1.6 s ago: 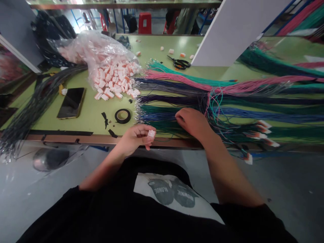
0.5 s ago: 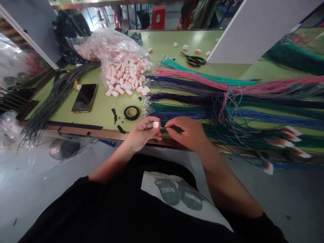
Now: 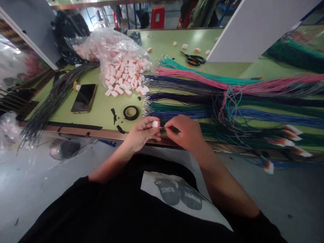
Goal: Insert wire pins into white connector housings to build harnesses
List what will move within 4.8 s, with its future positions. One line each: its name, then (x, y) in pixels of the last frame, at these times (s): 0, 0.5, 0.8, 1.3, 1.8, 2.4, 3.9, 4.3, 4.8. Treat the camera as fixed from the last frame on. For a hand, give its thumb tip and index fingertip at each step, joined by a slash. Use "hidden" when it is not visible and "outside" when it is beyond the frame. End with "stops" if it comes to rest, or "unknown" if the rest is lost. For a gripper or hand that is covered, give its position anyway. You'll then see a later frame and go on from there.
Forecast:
white connector housing: (155, 124) (156, 124) (156, 125) (157, 125) (158, 126) (161, 131) (157, 126) stops
blue wire: (164, 128) (164, 127) (164, 127) (163, 129) (163, 130) (171, 135) hidden hidden hidden
dark green wire: hidden hidden hidden hidden hidden (177, 116) (165, 127) (165, 129) (164, 130)
left hand: (161, 128)/(157, 121) (161, 127)/(158, 121) (160, 128)/(158, 121) (163, 126)/(159, 123) (165, 128)/(159, 125) (166, 136)/(163, 127) (163, 130)/(158, 124) stops
right hand: (169, 126)/(166, 130) (168, 126)/(166, 130) (169, 127)/(167, 130) (166, 127)/(164, 133) (165, 130)/(164, 134) (180, 118)/(180, 121) (168, 126)/(165, 129) (170, 128)/(167, 131) (168, 129)/(168, 133)

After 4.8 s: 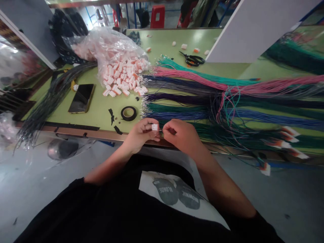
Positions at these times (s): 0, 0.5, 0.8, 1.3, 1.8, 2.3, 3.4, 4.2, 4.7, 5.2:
white connector housing: (155, 128) (154, 128) (154, 127) (155, 128) (154, 128) (165, 131) (162, 110) (163, 111) stops
dark green wire: (161, 131) (161, 130) (161, 130) (159, 130) (160, 130) (175, 136) hidden hidden hidden hidden
dark purple wire: hidden hidden hidden hidden hidden (186, 104) (171, 113) (170, 114) (167, 115) (173, 120)
left hand: (162, 131)/(156, 124) (160, 131)/(155, 125) (161, 131)/(156, 125) (161, 132)/(157, 125) (161, 131)/(156, 125) (166, 137)/(168, 130) (165, 116)/(164, 110) (166, 116)/(165, 109) (166, 117)/(165, 111) (166, 117)/(166, 112)
right hand: (165, 130)/(165, 134) (165, 130)/(164, 133) (164, 130)/(164, 134) (162, 131)/(162, 135) (163, 130)/(161, 135) (191, 105)/(188, 108) (175, 113)/(173, 116) (174, 113)/(174, 119) (167, 116)/(167, 121) (183, 89)/(180, 90)

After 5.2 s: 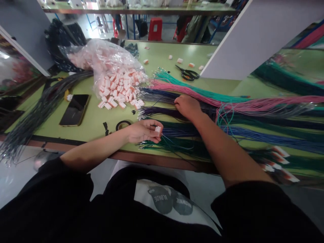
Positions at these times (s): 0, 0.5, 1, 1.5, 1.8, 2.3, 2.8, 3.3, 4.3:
gray wire: (175, 102) (215, 100) (160, 123) (165, 126) (165, 126) (164, 128) (170, 136) (169, 134) hidden
navy wire: hidden hidden hidden hidden hidden hidden hidden (182, 86) (167, 122)
right hand: (178, 104)/(175, 104) (216, 101)/(213, 102) (160, 123)/(157, 123) (170, 125)/(169, 128) (170, 124)/(170, 129) (166, 127)/(166, 132) (176, 105)/(174, 109) (182, 85)/(178, 85) (170, 122)/(169, 123)

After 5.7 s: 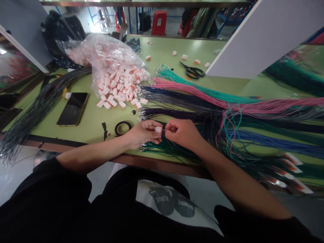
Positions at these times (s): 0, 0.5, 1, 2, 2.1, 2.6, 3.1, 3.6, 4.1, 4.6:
navy wire: (165, 130) (165, 131) (172, 135) hidden hidden hidden hidden hidden hidden hidden
pink wire: hidden hidden (201, 90) (239, 96) (245, 100) (222, 101) (167, 124) (167, 126) (167, 132) (166, 130)
right hand: (164, 132)/(166, 134) (165, 130)/(166, 134) (195, 95)/(194, 99) (242, 79)/(230, 85) (240, 83)/(232, 85) (225, 90)/(225, 88) (171, 124)/(169, 126) (173, 126)/(171, 129) (168, 127)/(165, 129) (167, 129)/(165, 131)

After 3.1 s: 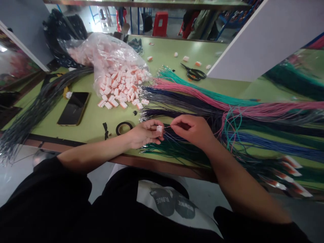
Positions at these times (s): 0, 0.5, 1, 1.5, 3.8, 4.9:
pink wire: (169, 126) (169, 127) (168, 134) (167, 131) (180, 127) (170, 136)
teal wire: hidden hidden hidden hidden (293, 92) (167, 128)
right hand: (173, 126)/(170, 128) (174, 127)/(172, 131) (170, 128)/(167, 131) (168, 131)/(167, 132) outside/(290, 65) (169, 128)/(164, 132)

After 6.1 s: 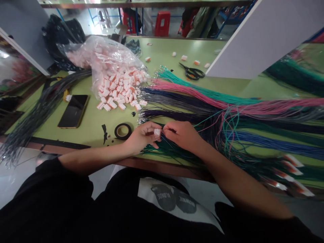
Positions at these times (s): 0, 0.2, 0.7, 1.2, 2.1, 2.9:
white connector housing: (157, 132) (158, 134) (157, 133) (158, 131) (188, 100) (198, 93)
pink wire: (167, 138) (167, 140) (167, 139) (167, 137) (196, 114) (205, 106)
teal wire: (163, 131) (163, 132) (162, 131) (163, 128) (197, 112) (206, 105)
left hand: (162, 137)/(160, 130) (162, 139)/(160, 131) (162, 139)/(160, 131) (162, 135)/(160, 128) (181, 123)/(180, 107) (219, 111)/(213, 118)
right hand: (165, 130)/(163, 135) (164, 130)/(164, 137) (164, 130)/(162, 135) (165, 127)/(163, 131) (189, 128)/(187, 133) unknown

